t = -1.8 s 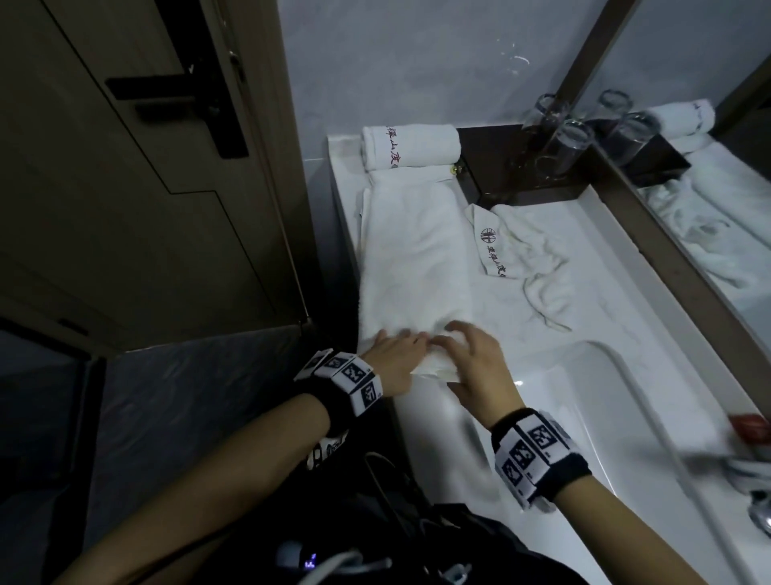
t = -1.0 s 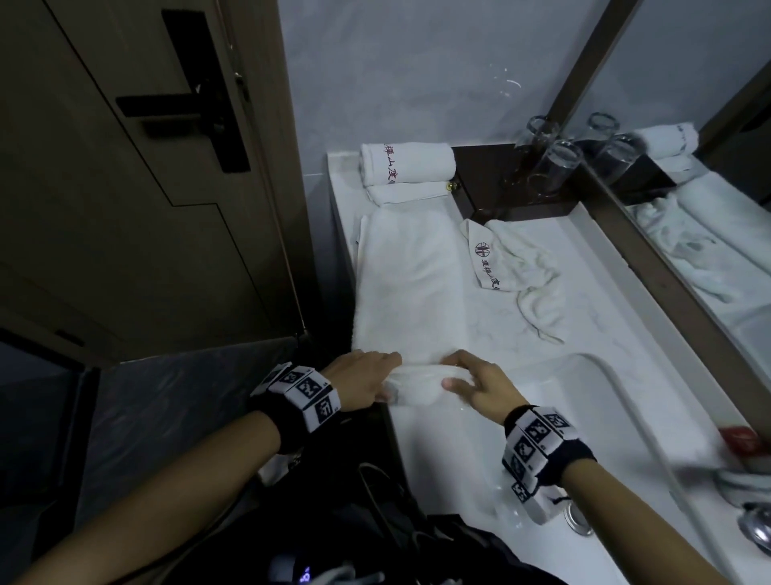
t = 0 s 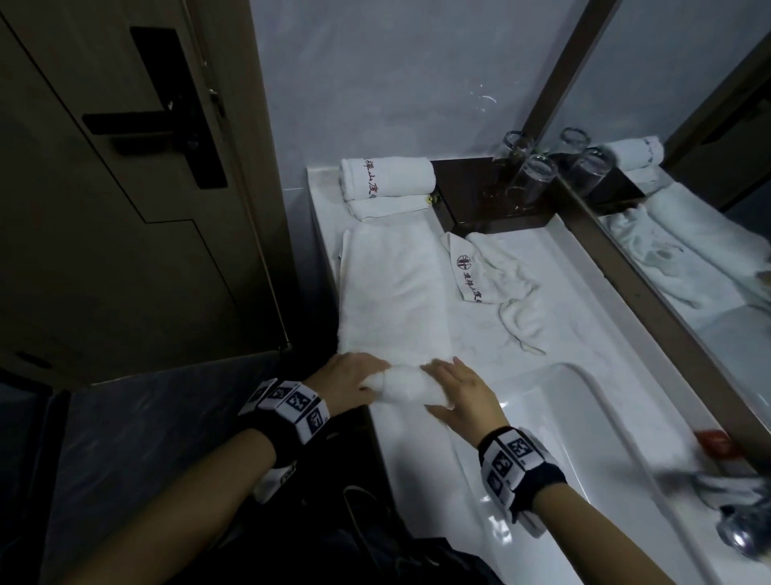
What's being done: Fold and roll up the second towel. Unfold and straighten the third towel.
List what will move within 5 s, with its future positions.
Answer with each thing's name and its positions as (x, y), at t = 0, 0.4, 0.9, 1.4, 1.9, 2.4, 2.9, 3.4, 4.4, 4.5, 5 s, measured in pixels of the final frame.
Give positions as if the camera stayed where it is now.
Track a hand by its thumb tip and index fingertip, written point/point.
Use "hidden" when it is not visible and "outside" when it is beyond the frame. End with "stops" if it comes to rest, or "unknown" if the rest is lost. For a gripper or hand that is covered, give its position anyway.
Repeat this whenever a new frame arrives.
white hand towel with red lettering: (394, 315) (394, 338) (390, 332) (392, 349) (394, 315) (390, 286) (405, 225) (401, 190) (398, 192) (397, 192) (404, 200)
left hand: (375, 387)/(388, 363) (371, 400)/(383, 357) (345, 380)/(380, 335) (355, 379)/(369, 342) (354, 353)/(350, 297) (359, 315)/(353, 274) (379, 248)/(376, 228) (371, 217)/(370, 204) (365, 236)/(362, 207) (363, 235)/(360, 212) (371, 256)/(369, 260)
right hand: (426, 408)/(422, 367) (425, 382)/(438, 368) (430, 359)/(450, 343) (438, 389)/(437, 345) (427, 296)/(439, 307) (424, 268)/(431, 287) (416, 216)/(416, 232) (414, 190)/(420, 206) (426, 198)/(447, 195) (426, 199)/(449, 195) (462, 272)/(486, 254)

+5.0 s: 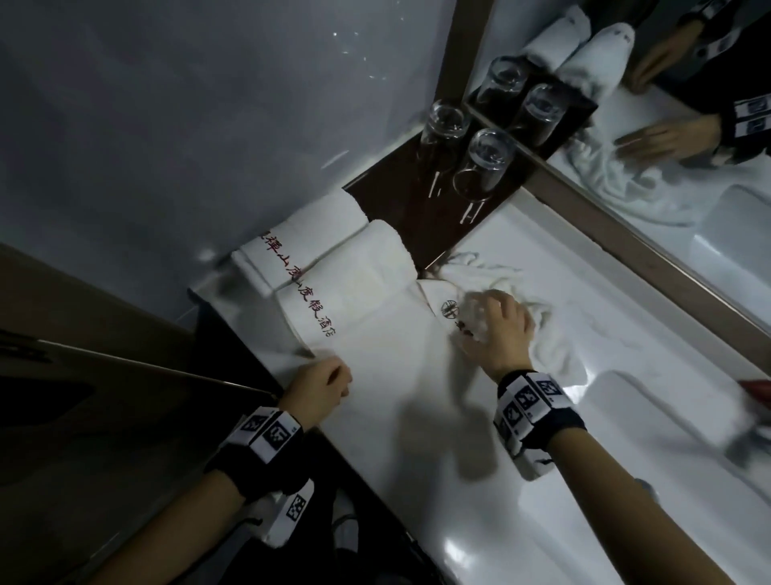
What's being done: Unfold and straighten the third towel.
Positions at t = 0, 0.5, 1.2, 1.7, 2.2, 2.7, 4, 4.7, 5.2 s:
small white washcloth with round logo: (506, 314) (460, 334) (459, 396) (450, 382) (437, 359) (437, 373) (451, 401) stops
left hand: (342, 368)/(347, 385) (453, 378)/(462, 323) (405, 394)/(415, 360) (376, 340)/(404, 325) (371, 408)/(399, 373) (439, 466)/(453, 433) (372, 426)/(372, 388) (403, 471)/(372, 397) (475, 503)/(447, 436)
right hand: (457, 332)/(473, 292) (491, 338)/(492, 335) (510, 359)/(512, 367) (523, 340)/(517, 294) (504, 352)/(527, 369) (518, 370)/(528, 373) (430, 497)/(405, 452) (452, 521)/(443, 473) (546, 424)/(577, 440)

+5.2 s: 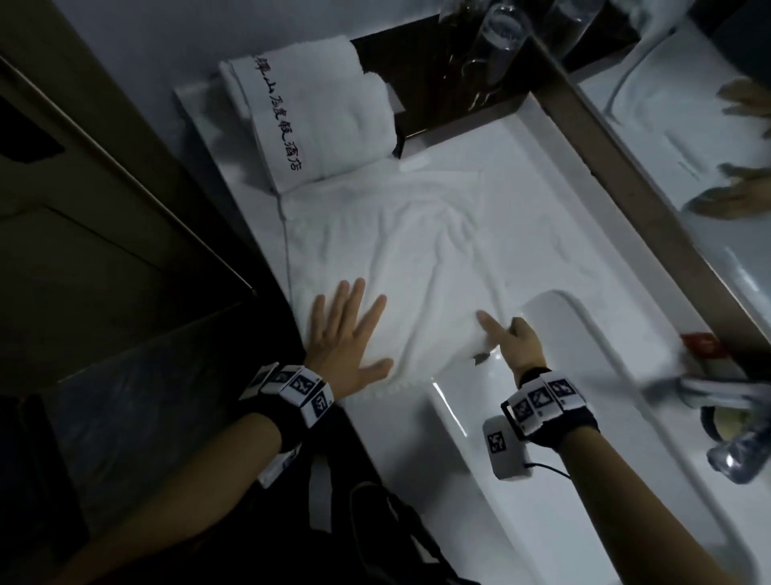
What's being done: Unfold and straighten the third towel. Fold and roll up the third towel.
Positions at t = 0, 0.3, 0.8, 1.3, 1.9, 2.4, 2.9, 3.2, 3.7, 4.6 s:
small white washcloth with round logo: (393, 275) (398, 277) (403, 275) (403, 292) (400, 291) (398, 265) (393, 261) (398, 262) (393, 275) (381, 286)
left hand: (389, 360)/(381, 294) (391, 375)/(412, 334) (367, 390)/(406, 344) (305, 398)/(310, 390) (281, 322)/(285, 324) (284, 229)/(281, 239) (291, 222)/(280, 226) (352, 295)/(355, 256) (344, 303)/(342, 241) (383, 310)/(407, 270)
right hand: (478, 311)/(502, 333) (495, 339)/(521, 348) (547, 341)/(546, 335) (535, 373)/(529, 368) (521, 277)/(520, 283) (484, 201)/(486, 206) (477, 198)/(484, 197) (466, 221)/(477, 206) (495, 259)/(507, 256) (454, 342)/(469, 323)

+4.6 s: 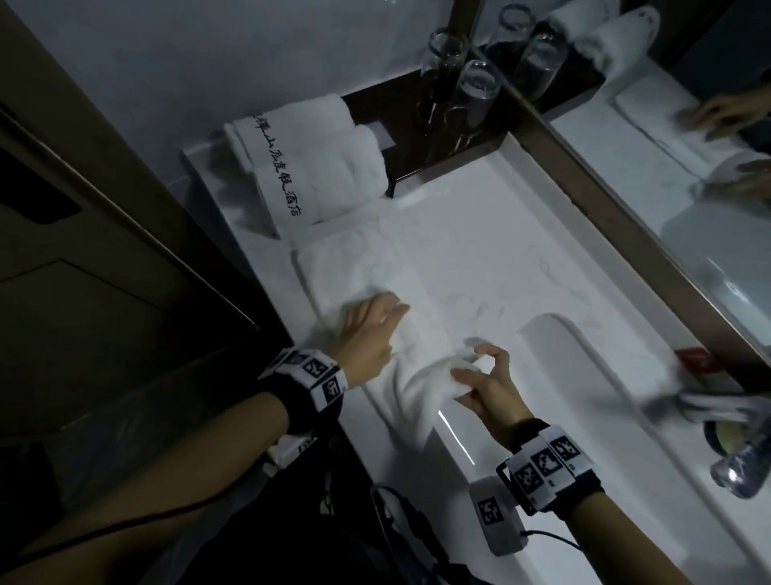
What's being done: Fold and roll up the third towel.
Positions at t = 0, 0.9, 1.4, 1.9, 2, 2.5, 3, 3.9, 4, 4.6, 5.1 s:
small white washcloth with round logo: (381, 320) (383, 337) (373, 355) (370, 349) (369, 348) (370, 343) (368, 344) (369, 323) (370, 322) (369, 322) (369, 357)
left hand: (384, 343)/(404, 303) (392, 434)/(423, 387) (343, 461)/(367, 422) (332, 413)/(312, 428) (327, 405)/(312, 423) (323, 405)/(345, 384) (312, 462)/(328, 435) (325, 362)/(324, 345) (321, 360)/(332, 338) (319, 376)/(348, 354) (316, 368)/(325, 338)
right hand: (454, 370)/(467, 351) (470, 404)/(464, 377) (427, 454)/(423, 434) (425, 404)/(430, 396) (426, 399)/(430, 395) (422, 392)/(441, 382) (422, 434)/(407, 407) (416, 345)/(428, 342) (415, 340)/(431, 345) (425, 385)/(414, 354) (421, 374)/(424, 366)

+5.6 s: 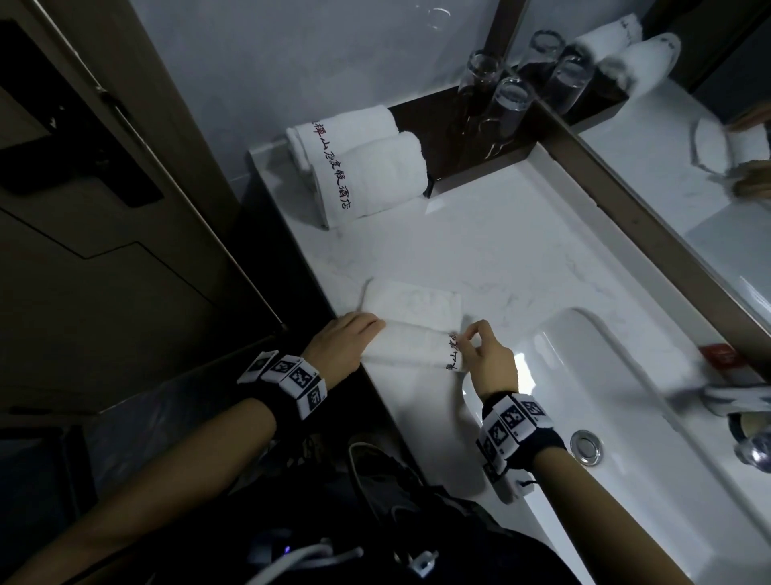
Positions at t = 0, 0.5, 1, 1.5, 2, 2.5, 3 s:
small white washcloth with round logo: (411, 330) (410, 335) (398, 334) (389, 330) (393, 353) (377, 266) (394, 213)
left hand: (358, 349)/(385, 316) (365, 344)/(371, 328) (353, 321)/(347, 310) (366, 344)/(347, 320) (371, 335)/(362, 301) (346, 280)/(337, 282) (359, 230)/(363, 228)
right hand: (458, 334)/(465, 340) (449, 365)/(457, 348) (438, 323)/(455, 362) (434, 332)/(420, 294) (374, 338)/(402, 311) (389, 263)/(409, 269) (408, 217)/(420, 219)

